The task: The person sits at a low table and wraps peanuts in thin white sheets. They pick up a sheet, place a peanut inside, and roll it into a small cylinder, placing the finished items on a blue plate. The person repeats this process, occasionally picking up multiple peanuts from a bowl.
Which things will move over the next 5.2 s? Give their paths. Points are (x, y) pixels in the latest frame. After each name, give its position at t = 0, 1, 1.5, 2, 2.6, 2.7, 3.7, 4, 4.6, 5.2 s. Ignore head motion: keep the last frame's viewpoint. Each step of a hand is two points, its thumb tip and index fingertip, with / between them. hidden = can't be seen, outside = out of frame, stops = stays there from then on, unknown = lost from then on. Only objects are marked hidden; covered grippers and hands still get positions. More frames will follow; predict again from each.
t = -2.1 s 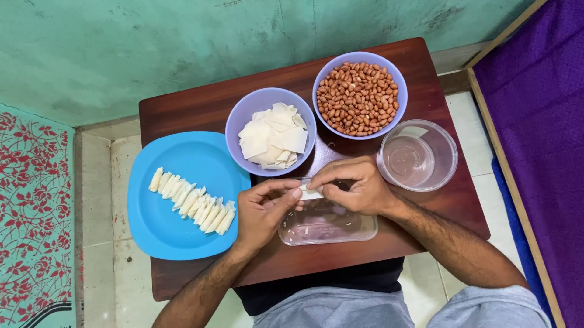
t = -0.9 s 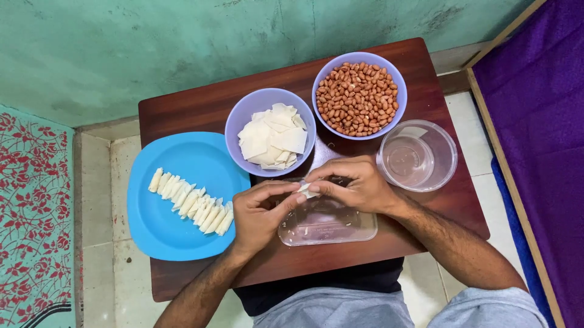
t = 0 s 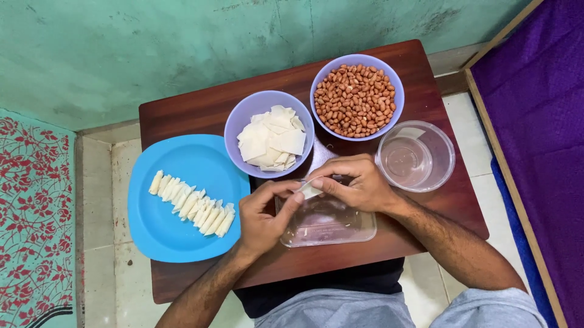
right hand: (315, 183)/(310, 183) (310, 189)/(307, 187) (313, 183)/(306, 177) (316, 185)/(310, 187) (312, 189)/(306, 180) (312, 190)/(306, 183) (313, 185)/(303, 170) (315, 191)/(306, 174) (310, 191)/(299, 180) (316, 186)/(309, 182)

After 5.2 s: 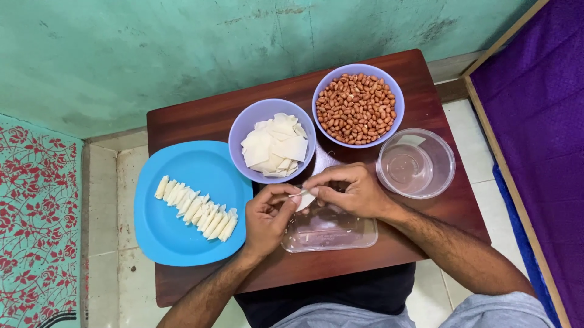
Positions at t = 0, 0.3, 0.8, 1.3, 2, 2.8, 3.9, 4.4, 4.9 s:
left hand: (298, 198)/(298, 191) (297, 196)/(298, 196) (301, 205)/(300, 204) (302, 198)/(296, 182) (311, 200)/(306, 223) (302, 201)/(307, 219) (298, 196)/(302, 196) (302, 204)/(306, 187) (295, 201)/(292, 194)
right hand: (315, 192)/(308, 188) (316, 194)/(306, 194) (316, 196)/(308, 197) (315, 186)/(306, 167) (308, 193)/(304, 180) (310, 194)/(320, 209) (304, 195)/(320, 206) (307, 204)/(325, 214) (314, 188)/(316, 182)

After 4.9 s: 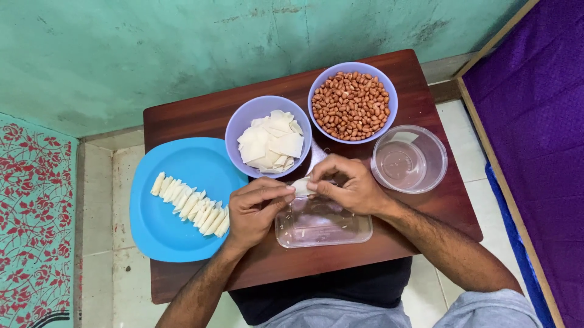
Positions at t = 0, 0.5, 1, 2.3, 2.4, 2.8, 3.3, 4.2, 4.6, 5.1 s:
thin white wrapper sheet: (302, 187) (300, 185) (296, 184) (317, 199) (323, 200) (332, 206) (331, 208) (346, 190) stops
left hand: (293, 199)/(291, 191) (291, 192)/(288, 182) (290, 190)/(290, 185) (298, 189)/(293, 179) (306, 196)/(307, 193) (327, 215)/(331, 199) (331, 227)/(328, 206) (352, 133)/(357, 100) (351, 120)/(349, 88) (348, 100)/(352, 92)
right hand: (313, 186)/(315, 180) (306, 193)/(304, 177) (307, 188)/(303, 183) (330, 203)/(324, 193) (330, 208)/(327, 202) (342, 206)/(341, 201) (342, 209)/(334, 204) (382, 118)/(377, 92) (367, 115)/(360, 93) (382, 87)/(374, 81)

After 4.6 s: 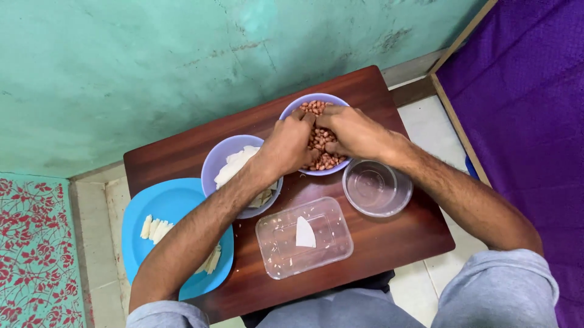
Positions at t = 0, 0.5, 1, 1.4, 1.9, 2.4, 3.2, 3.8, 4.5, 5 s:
left hand: (315, 154)/(310, 123) (304, 142)/(307, 133) (311, 147)/(311, 142) (313, 144)/(308, 141) (304, 154)/(301, 151) (308, 151)/(309, 146) (306, 156)/(306, 146) (291, 148)/(307, 134) (308, 159)/(304, 151) (305, 152)/(312, 140)
right hand: (328, 151)/(319, 130) (333, 128)/(326, 123) (328, 130)/(322, 128) (331, 135)/(332, 135) (329, 147)/(332, 146) (320, 153)/(313, 152) (328, 159)/(328, 159) (326, 157)/(327, 160) (322, 134)/(323, 135) (337, 142)/(334, 142)

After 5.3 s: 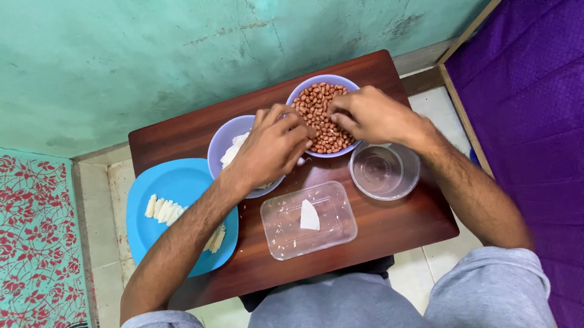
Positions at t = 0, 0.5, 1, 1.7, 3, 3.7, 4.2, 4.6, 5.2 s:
thin white wrapper sheet: (309, 216) (309, 216) (296, 214) stops
left hand: (308, 144)/(302, 142) (302, 229)/(299, 228) (288, 230)/(284, 229) (286, 229)/(286, 228) (291, 229)/(290, 228) stops
right hand: (337, 120)/(337, 119) (319, 149)/(315, 146) (305, 229)/(307, 227) (304, 230)/(304, 228) (302, 231)/(304, 229) (300, 229)/(306, 230) (302, 232)/(307, 229) (298, 227)/(307, 226) (299, 230)/(302, 227)

